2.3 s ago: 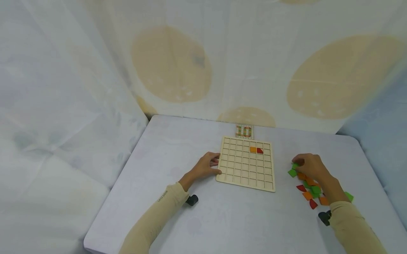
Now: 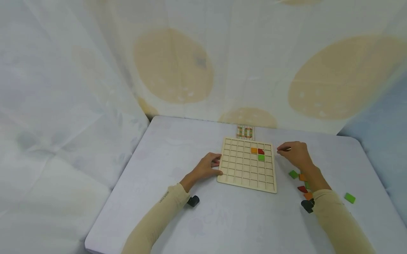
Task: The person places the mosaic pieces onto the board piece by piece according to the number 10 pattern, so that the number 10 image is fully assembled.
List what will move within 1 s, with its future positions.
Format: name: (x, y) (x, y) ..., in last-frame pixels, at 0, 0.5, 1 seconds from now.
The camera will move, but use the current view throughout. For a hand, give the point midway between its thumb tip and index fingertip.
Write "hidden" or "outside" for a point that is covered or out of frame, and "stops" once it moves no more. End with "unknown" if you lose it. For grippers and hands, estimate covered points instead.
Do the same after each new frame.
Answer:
right hand: (278, 151) (303, 162) (306, 164)

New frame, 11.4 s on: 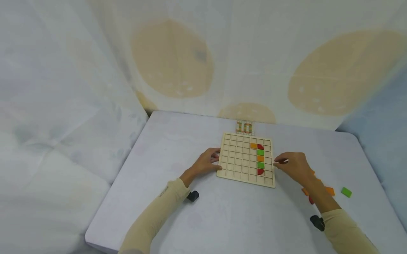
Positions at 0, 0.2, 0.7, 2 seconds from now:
orange square tile: (331, 190) (331, 190) (331, 190) (318, 174)
right hand: (275, 164) (297, 166) (332, 186) (315, 179)

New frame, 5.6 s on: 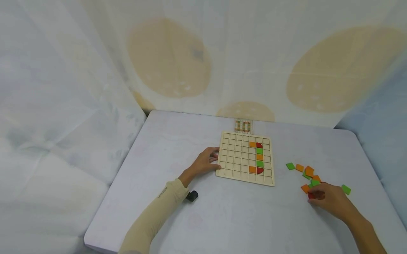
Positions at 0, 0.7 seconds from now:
red quarter-circle tile: (312, 196) (304, 189)

